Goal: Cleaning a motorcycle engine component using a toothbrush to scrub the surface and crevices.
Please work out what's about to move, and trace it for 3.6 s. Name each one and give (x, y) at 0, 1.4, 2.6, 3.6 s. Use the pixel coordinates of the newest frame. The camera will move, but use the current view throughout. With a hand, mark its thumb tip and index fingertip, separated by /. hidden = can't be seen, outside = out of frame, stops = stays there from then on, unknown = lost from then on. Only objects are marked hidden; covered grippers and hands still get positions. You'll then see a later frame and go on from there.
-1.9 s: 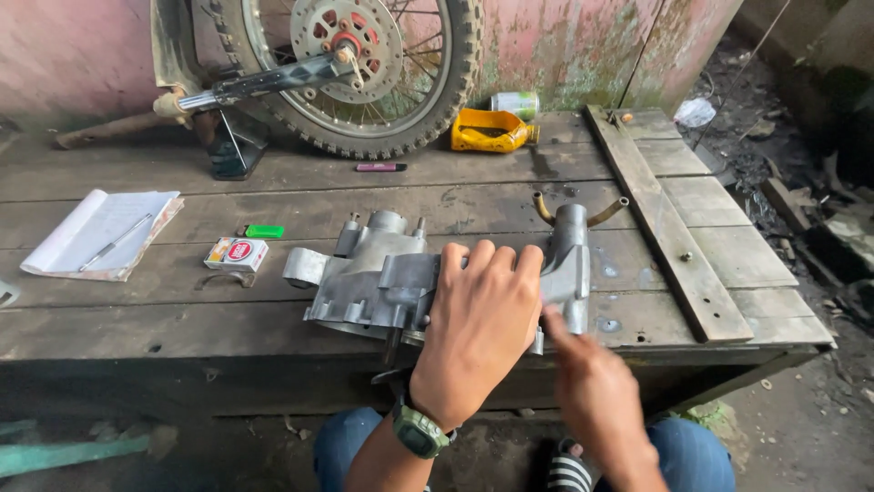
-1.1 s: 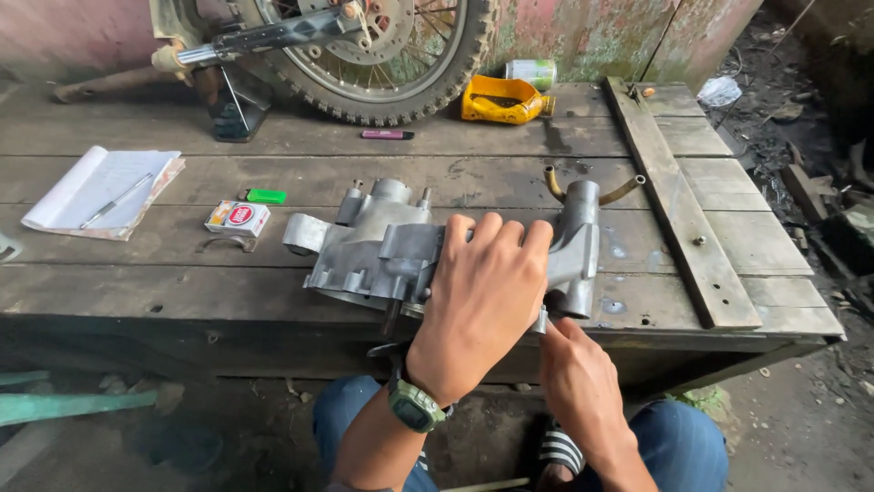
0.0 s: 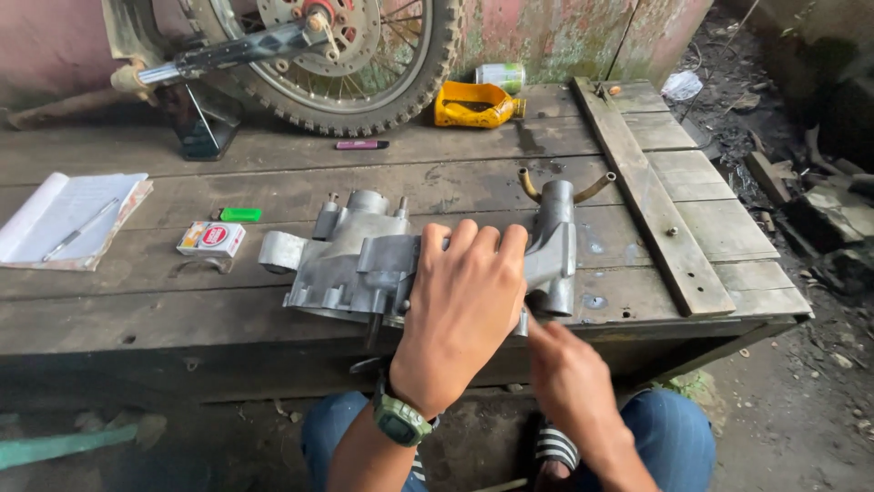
pink toothbrush: (529, 306) hidden (568, 282) (554, 306)
right hand: (539, 350)/(520, 331) (549, 350)/(521, 297) (586, 330)/(569, 281) (574, 349)/(544, 292)

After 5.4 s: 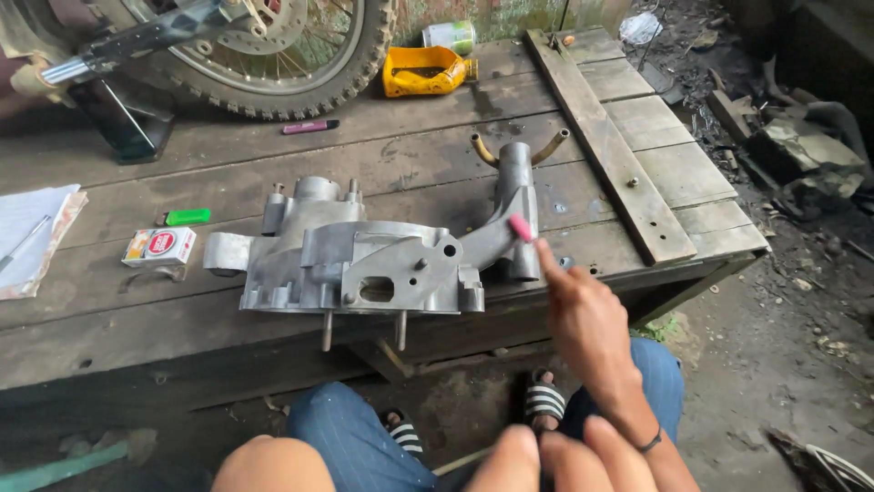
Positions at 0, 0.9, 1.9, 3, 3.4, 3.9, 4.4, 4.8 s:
pink toothbrush: (538, 245) (535, 241) (530, 241) (488, 263) (505, 258) (547, 217) (508, 240) (540, 220)
right hand: (555, 291)/(535, 248) (557, 280)/(537, 239) (549, 290)/(531, 240) (531, 320)/(492, 261) (538, 300)/(509, 253) (571, 198)/(572, 193) (533, 220)/(533, 214) (567, 198)/(561, 194)

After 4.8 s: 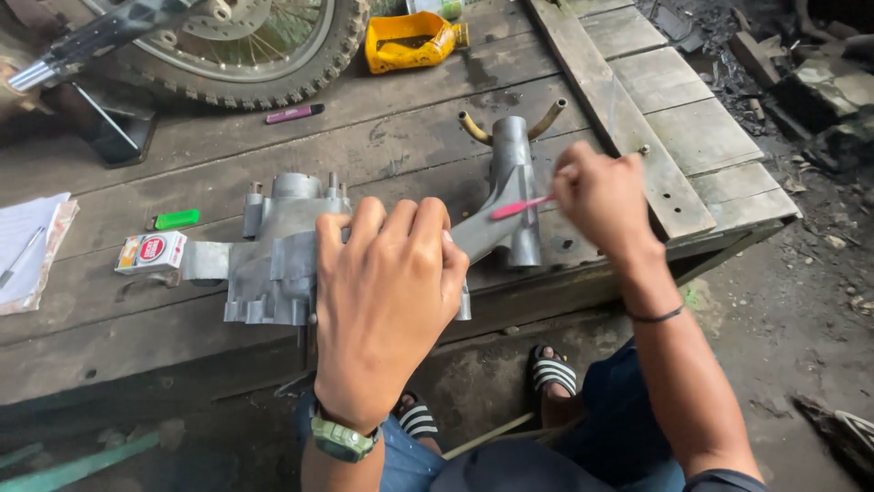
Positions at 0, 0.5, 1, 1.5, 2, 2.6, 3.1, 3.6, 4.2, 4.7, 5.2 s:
pink toothbrush: (538, 201) (515, 225) (526, 206) (504, 229) (524, 217) (502, 234) (525, 206) (498, 229) (510, 221) (518, 216) (521, 213)
left hand: (437, 239)/(433, 247) (437, 239)/(434, 248) (436, 240)/(431, 250) (434, 238)/(431, 248) (439, 240)/(430, 250) (443, 236)/(433, 246) (439, 237)/(429, 250) (447, 237)/(433, 248) (457, 237)/(435, 239) (449, 241)/(433, 250) (443, 242)/(432, 245)
right hand: (568, 176)/(560, 172) (548, 196)/(541, 191) (548, 180)/(543, 180) (528, 202)/(532, 201) (547, 196)/(542, 196) (513, 211)/(519, 202) (535, 181)/(562, 198) (507, 204)/(535, 221) (520, 195)/(543, 210) (529, 191)/(553, 205) (545, 190)/(562, 205)

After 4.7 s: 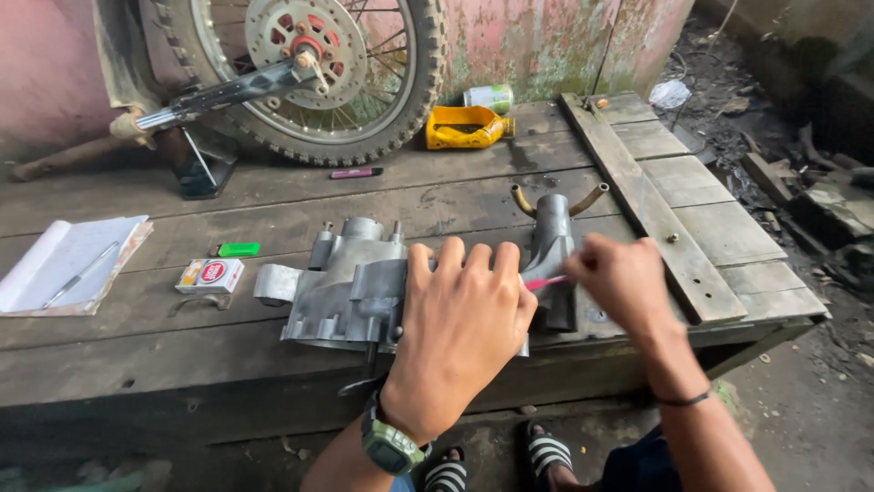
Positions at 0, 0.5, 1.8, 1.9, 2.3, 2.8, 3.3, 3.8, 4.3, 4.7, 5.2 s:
pink toothbrush: (559, 279) (562, 277) (580, 260) (559, 275) (536, 290) (574, 262) (549, 282) (577, 267) (550, 286) (575, 264) (532, 295)
right hand: (570, 258)/(592, 272) (586, 258)/(602, 272) (598, 241)/(619, 261) (572, 254)/(594, 268) (552, 267)/(575, 281) (592, 242)/(610, 258) (563, 253)/(583, 273) (596, 248)/(609, 262) (564, 261)/(586, 274) (593, 241)/(607, 264) (549, 272)/(569, 283)

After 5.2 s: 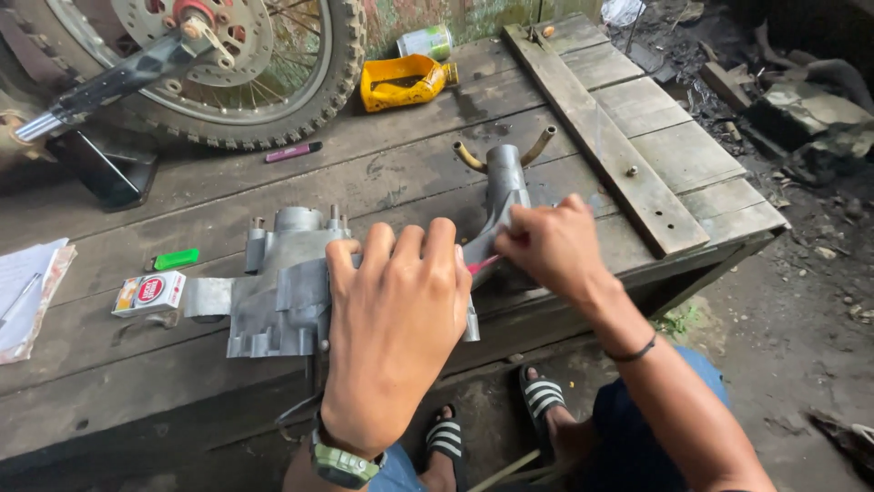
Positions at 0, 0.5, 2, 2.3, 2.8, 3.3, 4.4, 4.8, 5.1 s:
pink toothbrush: (492, 260) (506, 258) (520, 241) (537, 227) (497, 266) (509, 254) (513, 244) (529, 229) (531, 231)
right hand: (506, 232)/(528, 242) (506, 238)/(546, 245) (559, 286)/(522, 234) (568, 281)/(530, 228) (548, 316)/(497, 260) (562, 297)/(508, 244) (559, 288)/(517, 237) (568, 281)/(524, 236) (578, 278)/(535, 224)

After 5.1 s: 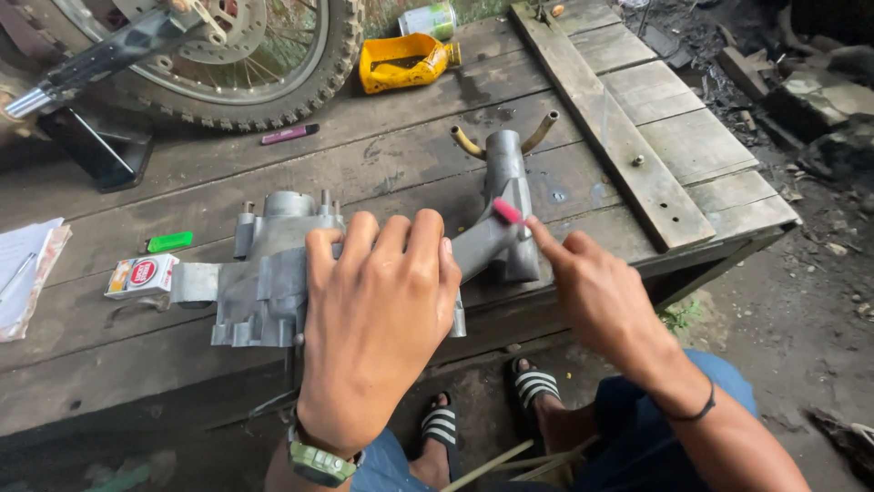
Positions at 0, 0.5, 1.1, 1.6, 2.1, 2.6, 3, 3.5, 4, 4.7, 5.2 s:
pink toothbrush: (527, 224) (486, 264) (474, 273) (519, 230) (502, 245) (485, 261) (481, 262) (488, 260) (512, 233) (482, 263) (507, 235)
right hand: (574, 274)/(532, 217) (536, 308)/(490, 256) (523, 329)/(476, 271) (566, 278)/(523, 222) (553, 293)/(508, 240) (534, 312)/(489, 258) (534, 309)/(487, 258) (541, 310)/(493, 255) (559, 280)/(517, 228) (533, 320)/(485, 258) (554, 283)/(509, 225)

